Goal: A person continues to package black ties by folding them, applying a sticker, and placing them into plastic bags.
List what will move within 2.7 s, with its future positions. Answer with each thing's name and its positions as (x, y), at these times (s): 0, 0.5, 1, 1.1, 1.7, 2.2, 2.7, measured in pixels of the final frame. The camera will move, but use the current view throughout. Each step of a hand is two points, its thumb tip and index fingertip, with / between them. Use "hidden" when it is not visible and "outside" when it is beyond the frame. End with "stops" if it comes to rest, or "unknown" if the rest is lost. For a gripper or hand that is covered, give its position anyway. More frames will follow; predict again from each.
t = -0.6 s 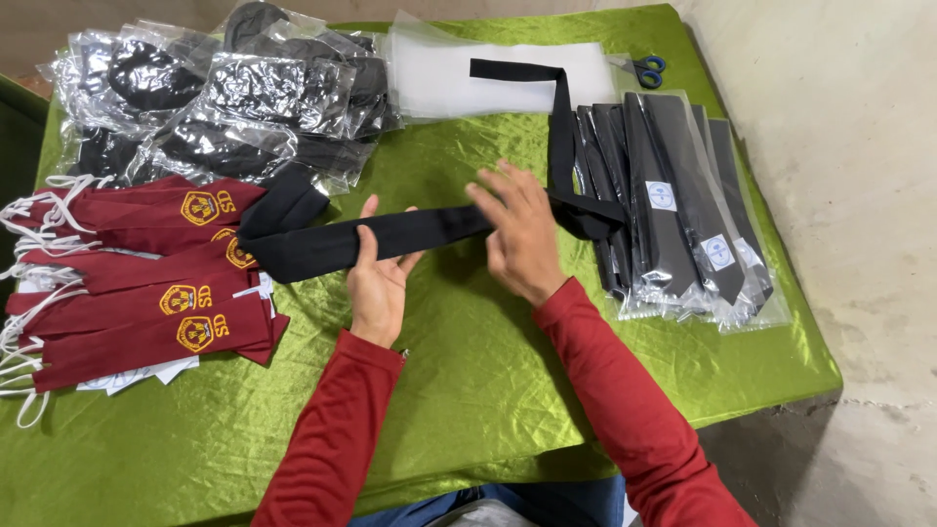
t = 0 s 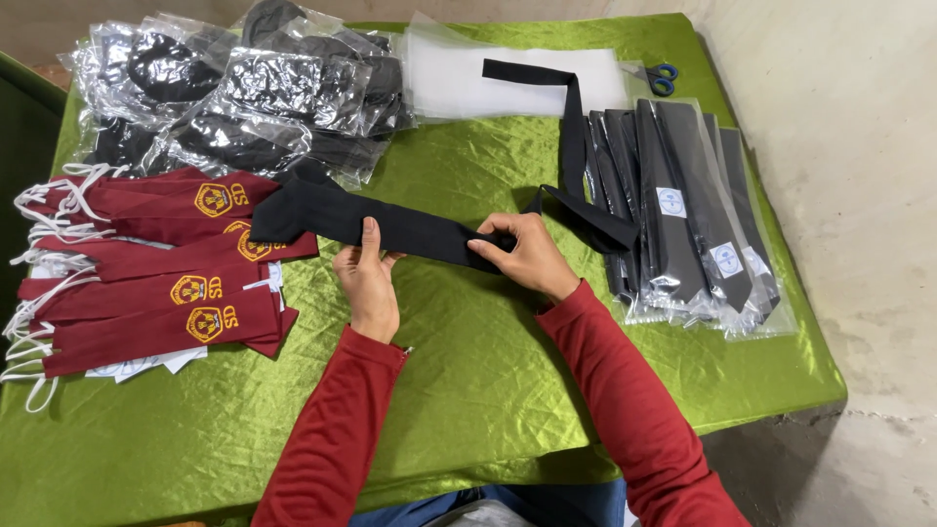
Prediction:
long black necktie: (436, 239) (450, 226) (448, 229) (454, 237) (477, 323) (475, 316) (487, 260)
left hand: (371, 227)/(381, 220) (362, 229)/(329, 203) (362, 238)/(296, 218) (390, 243)/(328, 211) (431, 238)/(442, 248) (491, 281)/(483, 292) (453, 258)/(450, 264)
right hand: (471, 242)/(474, 242) (520, 196)/(529, 178) (475, 226)/(491, 197) (482, 218)/(488, 192) (447, 266)/(448, 263) (457, 257)/(459, 232) (588, 164)/(597, 197)

